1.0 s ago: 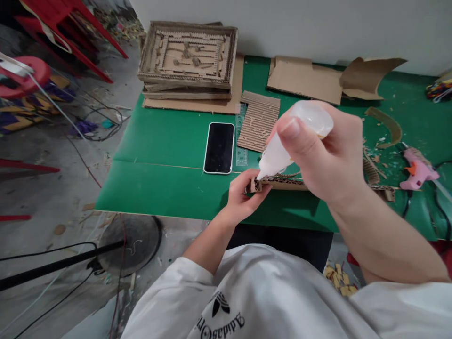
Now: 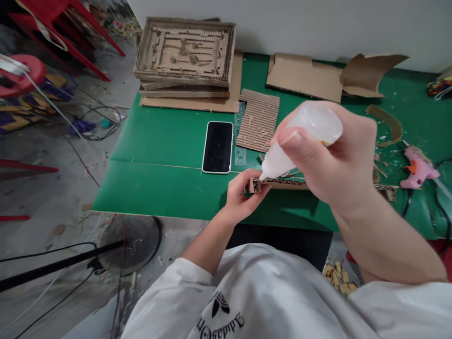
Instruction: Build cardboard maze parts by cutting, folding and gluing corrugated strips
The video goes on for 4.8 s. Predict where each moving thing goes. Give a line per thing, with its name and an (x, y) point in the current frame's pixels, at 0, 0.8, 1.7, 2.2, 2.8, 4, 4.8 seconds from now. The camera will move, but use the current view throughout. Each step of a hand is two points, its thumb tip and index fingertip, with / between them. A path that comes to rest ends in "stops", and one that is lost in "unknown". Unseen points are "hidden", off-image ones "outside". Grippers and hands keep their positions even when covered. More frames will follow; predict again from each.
white glue bottle: (299, 139) (348, 156) (399, 167) (409, 167) (432, 175) outside outside
cardboard maze panel: (300, 185) (295, 186) (292, 187) (270, 184) (296, 185) (293, 186) (291, 184)
right hand: (271, 129)/(272, 152) (314, 165)/(314, 171) (373, 172)/(351, 174) (363, 159)/(366, 185) (419, 182)/(384, 181) outside/(409, 183) outside

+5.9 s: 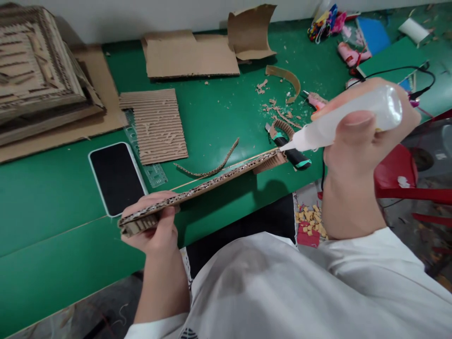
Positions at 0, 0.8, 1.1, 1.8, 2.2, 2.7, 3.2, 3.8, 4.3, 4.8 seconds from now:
white glue bottle: (343, 121) (301, 138) hidden (320, 184) (316, 191) (363, 161) (323, 133) (236, 115) (230, 116) (230, 116)
cardboard maze panel: (208, 186) (204, 193) (205, 192) (214, 191) (214, 191) (212, 190) (212, 189) (217, 190) (217, 187) (217, 186)
long corrugated cardboard strip: (212, 172) (212, 172) (212, 172) (212, 172) (212, 172) (212, 172) (212, 172) (212, 172) (209, 173) (226, 124)
left hand: (175, 204)/(157, 203) (178, 209)/(167, 208) (175, 208)/(167, 207) (175, 208)/(165, 207) (175, 207)/(164, 207) (176, 208)/(164, 207) (173, 207)/(163, 207) (176, 214)/(165, 206) (177, 214)/(160, 205) (175, 210)/(147, 203)
right hand: (345, 113)/(316, 119) (297, 161)/(272, 144) unknown

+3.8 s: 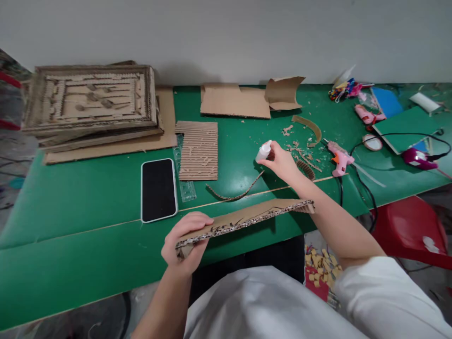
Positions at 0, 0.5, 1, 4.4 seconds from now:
cardboard maze panel: (246, 218) (248, 216) (250, 216) (240, 232)
long corrugated cardboard strip: (237, 197) (233, 198) (287, 183) hidden
left hand: (207, 234)/(202, 226) (208, 234)/(201, 224) (207, 230)/(194, 221) (206, 238)/(186, 231)
right hand: (258, 163)/(262, 146) (251, 188)/(249, 188) (314, 201)/(300, 177) unknown

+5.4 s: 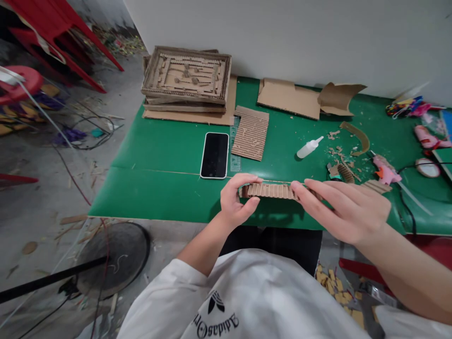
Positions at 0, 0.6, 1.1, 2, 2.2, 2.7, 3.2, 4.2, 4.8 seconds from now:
cardboard maze panel: (288, 186) (287, 192) (286, 194) (294, 196) (295, 196) (292, 197) (297, 197) (298, 196) (295, 190)
long corrugated cardboard strip: (290, 192) (286, 194) (284, 194) (295, 194) (295, 195) (293, 195) (297, 195) (298, 195) (293, 197)
left hand: (258, 200)/(256, 180) (259, 198)/(259, 187) (261, 201)/(259, 188) (260, 200)/(258, 190) stops
right hand: (300, 194)/(294, 189) (296, 197)/(289, 189) (297, 198)/(289, 189) (334, 201)/(331, 186) (340, 199)/(337, 190) (339, 200)/(335, 192) (352, 200)/(348, 190) (336, 205)/(355, 187) (325, 200)/(319, 194)

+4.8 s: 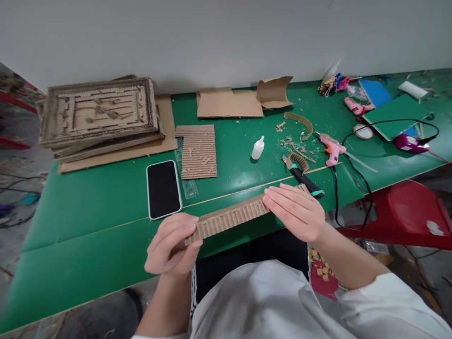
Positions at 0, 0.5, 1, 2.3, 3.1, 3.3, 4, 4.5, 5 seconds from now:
cardboard maze panel: (239, 207) (240, 206) (235, 208) (258, 201) (248, 206) (236, 211) (235, 210) (226, 213) (242, 207)
long corrugated cardboard strip: (239, 216) (240, 215) (237, 216) (258, 203) (248, 207) (236, 210) (235, 209) (226, 212) (242, 206)
left hand: (201, 238)/(192, 227) (201, 237)/(193, 228) (199, 235)/(186, 222) (249, 213)/(252, 201) (246, 223)/(237, 199) (214, 228)/(214, 209) (209, 225)/(214, 213) (192, 232)/(193, 208) (192, 230)/(201, 216)
right hand: (272, 206)/(264, 202) (272, 206)/(263, 203) (278, 202)/(268, 194) (267, 209)/(266, 190) (263, 208)/(259, 197) (263, 207)/(258, 196) (265, 205)/(257, 195) (264, 205)/(254, 197) (289, 195)/(281, 184)

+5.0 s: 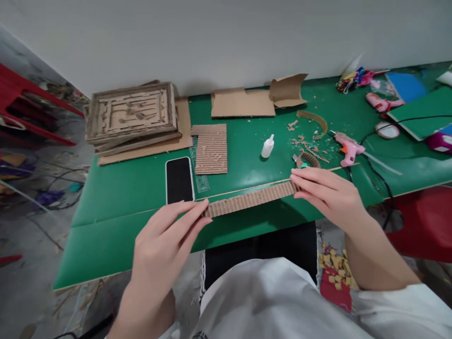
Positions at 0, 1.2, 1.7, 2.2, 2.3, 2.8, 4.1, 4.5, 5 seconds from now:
left hand: (203, 218)/(211, 205) (207, 215)/(214, 204) (212, 222)/(196, 197) (215, 211)/(225, 203) (214, 210)/(225, 204) (213, 209)/(225, 204) (231, 210)/(245, 196) stops
right hand: (296, 192)/(288, 180) (303, 189)/(296, 180) (300, 190)/(297, 175) (284, 197)/(275, 188) (284, 196)/(274, 188) (281, 192)/(273, 186) (267, 198)/(255, 191) (261, 202)/(247, 195) (261, 202)/(247, 195)

